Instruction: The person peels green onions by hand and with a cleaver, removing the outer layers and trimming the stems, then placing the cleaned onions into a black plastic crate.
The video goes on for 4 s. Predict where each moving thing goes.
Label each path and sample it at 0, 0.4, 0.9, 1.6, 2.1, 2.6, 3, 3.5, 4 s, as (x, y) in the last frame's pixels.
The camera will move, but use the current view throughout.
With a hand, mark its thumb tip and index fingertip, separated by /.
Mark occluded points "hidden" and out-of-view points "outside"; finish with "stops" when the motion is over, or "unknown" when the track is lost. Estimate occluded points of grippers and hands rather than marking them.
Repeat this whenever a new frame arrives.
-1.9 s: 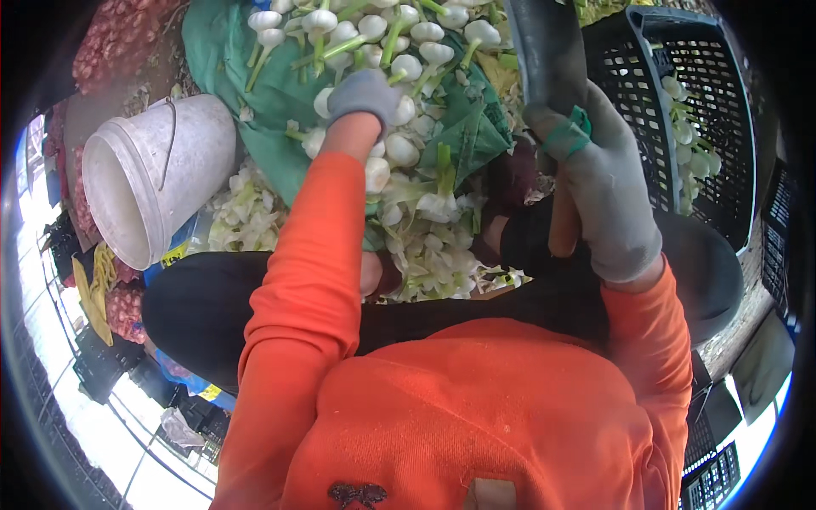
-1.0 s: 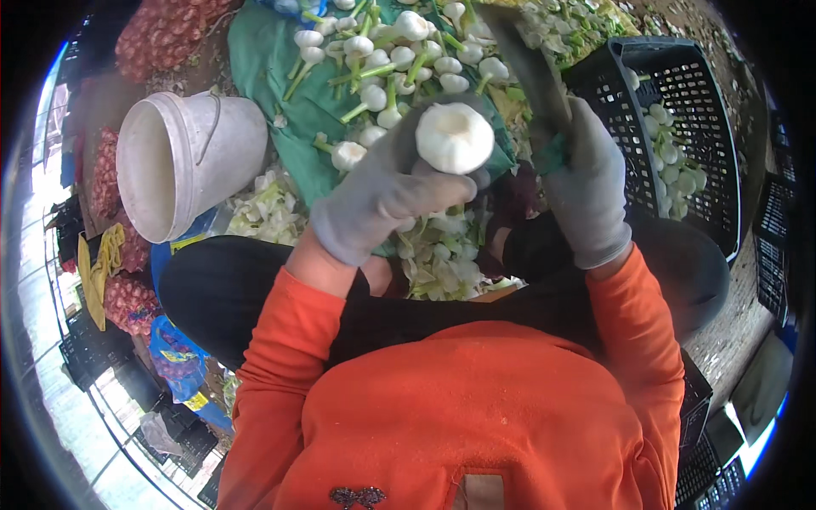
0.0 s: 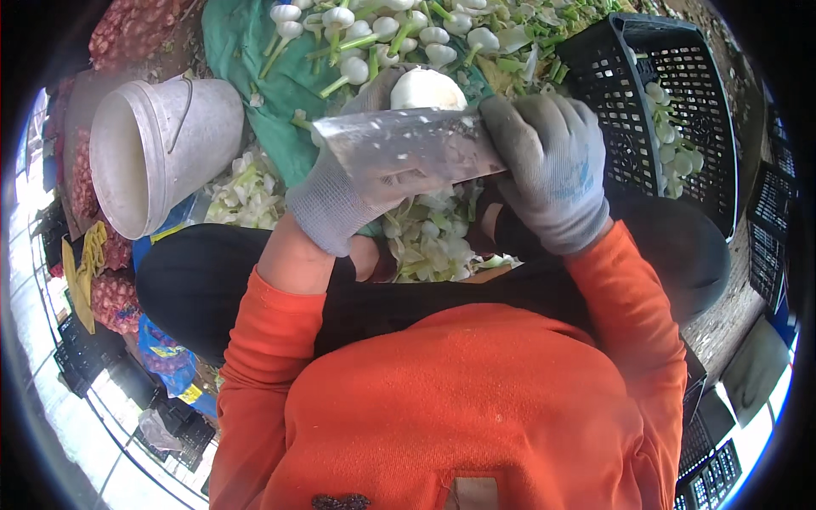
cleaver with wooden handle: (411, 148) (443, 95) (476, 55) (590, 34) (572, 32) (624, 27) (548, 29) (374, 178) (399, 184)
white onion with green stem: (427, 93) (400, 110) (433, 106) (391, 110) (408, 96) (408, 96) (408, 96) hidden hidden
large white onion with green stem: hidden hidden hidden hidden hidden outside (308, 146) (392, 123) (401, 130)
left hand: (445, 154)/(453, 78) (450, 147)/(414, 79) (498, 150)/(457, 100) (408, 100)/(401, 92) (411, 40)/(388, 37) (374, 5)/outside (364, 157)/(346, 121) (419, 180)/(389, 100) (408, 189)/(404, 115)
right hand: (496, 147)/(482, 102) (511, 111)/(506, 81) (534, 93)/(536, 66) (573, 78)/(582, 79) (564, 79)/(558, 71) (607, 67)/(602, 68) (547, 92)/(543, 71) (464, 171)/(461, 146) (472, 160)/(463, 128)

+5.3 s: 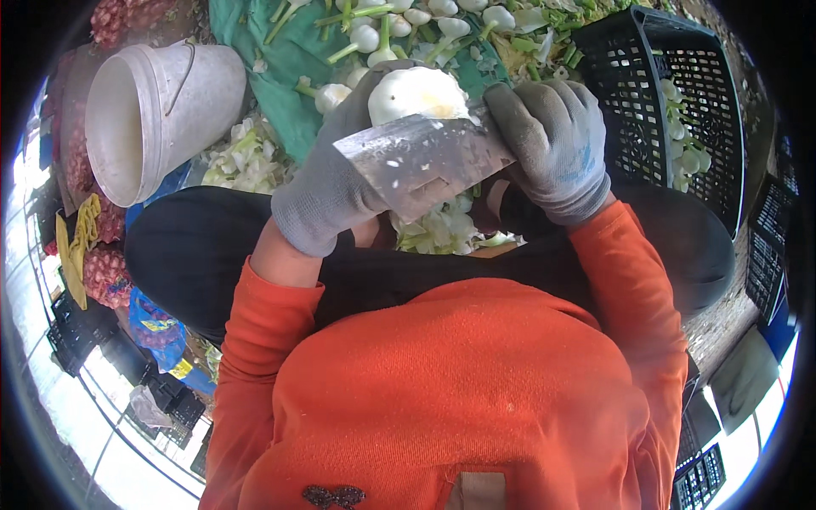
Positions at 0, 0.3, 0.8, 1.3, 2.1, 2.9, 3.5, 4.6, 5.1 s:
cleaver with wooden handle: (423, 161) (478, 124) (508, 23) (481, 48) (533, 31) (616, 10) (691, 30) (424, 128) (422, 137)
large white onion with green stem: (418, 99) (424, 106) (404, 91) (445, 111) (397, 51) (368, 90) hidden hidden hidden
white onion with green stem: (498, 19) (498, 19) (498, 19) (498, 19) (498, 19) (498, 19) (508, 18) (451, 65) (445, 72)
left hand: (453, 181)/(413, 67) (466, 179)/(439, 84) (438, 125)/(392, 44) (446, 143)/(437, 64) (447, 87)/(387, 19) (377, 87)/(355, 71) (490, 24)/(500, 29) (464, 135)/(432, 35) (464, 142)/(448, 44)
right hand: (497, 128)/(489, 84) (531, 96)/(518, 64) (510, 96)/(523, 67) (505, 109)/(486, 77) (534, 75)/(526, 54) (623, 58)/(605, 45) (690, 72)/(669, 70) (519, 127)/(521, 91) (500, 122)/(502, 85)

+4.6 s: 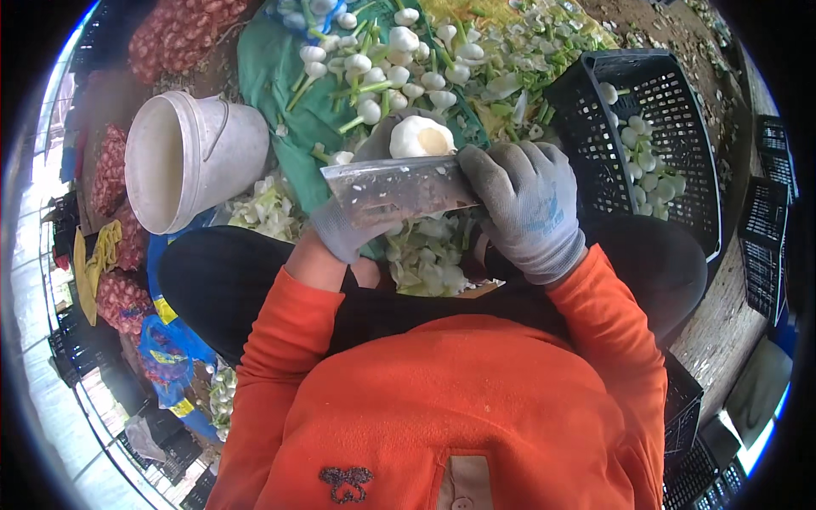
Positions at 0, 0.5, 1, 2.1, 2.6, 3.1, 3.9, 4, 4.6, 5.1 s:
cleaver with wooden handle: (402, 186) (405, 194) (499, 86) (539, 76) (537, 80) (536, 80) (529, 80) (533, 79) (545, 72) (540, 75)
white onion with green stem: (422, 139) (416, 142) (430, 171) (420, 177) (437, 170) stops
small white onion with green stem: (369, 111) (369, 111) (369, 111) (369, 111) (369, 111) (360, 119) (336, 136) stops
left hand: (434, 191)/(410, 116) (434, 196)/(421, 122) (447, 222)/(455, 152) (431, 193)/(416, 164) (371, 124)/(354, 112) (354, 129)/(355, 111) (416, 109)/(388, 92) (418, 108)/(394, 94) (380, 90)/(365, 82) (427, 75)/(396, 54)
right hand: (471, 180)/(468, 153) (464, 179)/(460, 150) (533, 114)/(528, 88) (527, 118)/(534, 118) (529, 112)/(526, 112) (524, 122)/(525, 114) (522, 116)/(521, 120) (525, 115)/(523, 117) (530, 119)/(528, 104) (531, 114)/(526, 117)

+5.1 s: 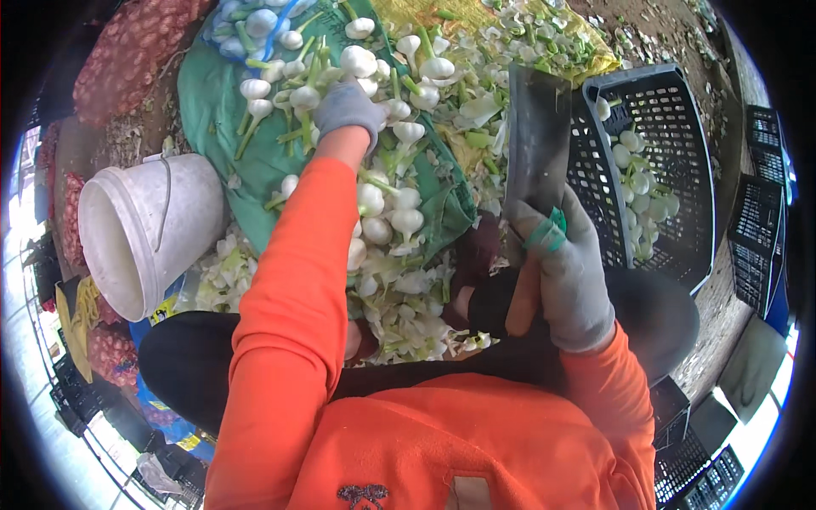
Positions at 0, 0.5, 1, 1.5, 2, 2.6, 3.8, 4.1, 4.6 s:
cleaver with wooden handle: (538, 138) (540, 132) (385, 258) (362, 301) (371, 297) (486, 139) (545, 142) (552, 143) (536, 140)
white onion with green stem: hidden (352, 84) (376, 213) (386, 246) (361, 252) (372, 301) (367, 200) stops
white onion with green stem: (395, 110) (395, 110) (395, 110) (395, 110) (395, 110) (395, 110) (395, 110) (392, 112) (381, 119)
left hand: (387, 103)/(350, 79) (344, 85)/(360, 82) (362, 246)/(370, 196) (397, 288)/(374, 214) (394, 316)/(374, 222) (397, 351)/(398, 255) (371, 141)/(347, 131) (394, 121)/(372, 133) (401, 130)/(383, 107)
right hand: (525, 203)/(516, 193) (524, 197)/(517, 185) (482, 266)/(470, 240) (444, 296)/(442, 278) (459, 268)/(449, 243) (509, 173)/(510, 152) (533, 205)/(518, 192) (541, 198)/(520, 199) (519, 197)/(525, 179)

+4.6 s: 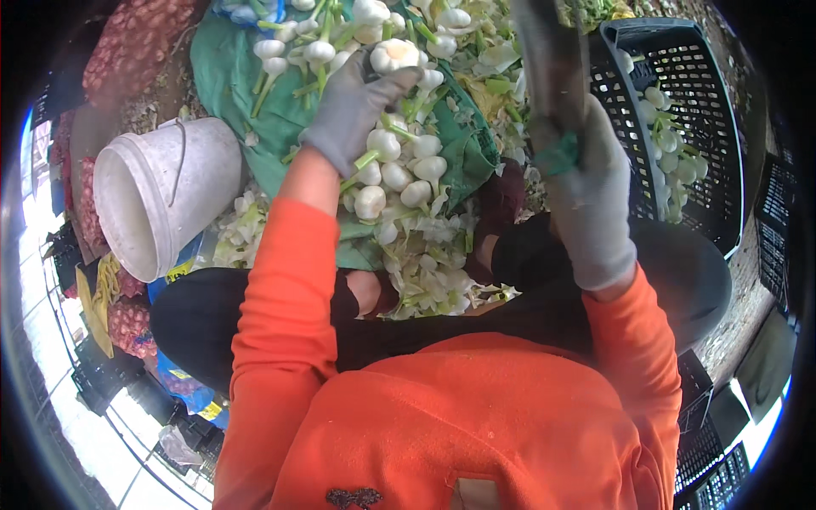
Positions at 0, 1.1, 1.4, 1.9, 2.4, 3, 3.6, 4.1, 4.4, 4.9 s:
cleaver with wooden handle: (553, 61) (392, 211) (410, 186) (520, 60) (523, 99) (579, 67) (560, 61) (400, 177) (380, 212) (383, 217)
white onion with green stem: (394, 56) (408, 166) (401, 166) (390, 166) (320, 120) hidden hidden hidden hidden hidden
white onion with green stem: (430, 79) (430, 79) (430, 79) (430, 79) (430, 79) (430, 78) (428, 77) (423, 130) (416, 145) (410, 159)
left hand: (415, 64)/(397, 46) (418, 237)/(410, 166) (425, 224)/(405, 156) (402, 216)/(405, 137) (316, 150)/(333, 88) (449, 84)/(407, 74) (435, 107)/(436, 73) (448, 193)/(448, 121) (435, 198)/(408, 113) (429, 213)/(412, 130)
right hand: (540, 119)/(546, 103) (485, 183)/(470, 150) (496, 177)/(491, 151) (538, 111)/(540, 92) (522, 167)/(528, 134) (567, 119)/(557, 116) (545, 128)/(543, 106) (496, 186)/(491, 159) (474, 203)/(470, 179) (471, 202)/(459, 171)

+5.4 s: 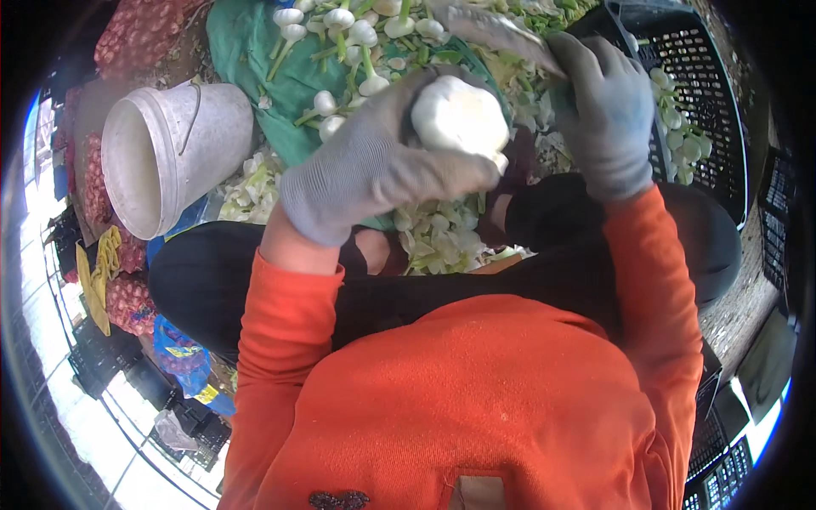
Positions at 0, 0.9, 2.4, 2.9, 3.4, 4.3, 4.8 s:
cleaver with wooden handle: (500, 36) (450, 61) (560, 14) (534, 20) (528, 30) (396, 132) (456, 59)
white onion with green stem: (459, 120) (444, 128) hidden hidden hidden hidden hidden
white onion with green stem: hidden hidden hidden (437, 54) (419, 29) (425, 99) (426, 116)
left hand: (494, 175)/(472, 89) (463, 172)/(467, 90) (441, 37)/(420, 21) (439, 28)/(445, 39) (420, 28)/(409, 9) (437, 142)/(434, 96) (440, 153)/(457, 107)
right hand: (554, 65)/(548, 42) (534, 78)/(524, 53) (557, 53)/(547, 62) (538, 67)/(543, 59) (531, 82)/(536, 59) (475, 145)/(473, 118) (524, 84)/(511, 52)

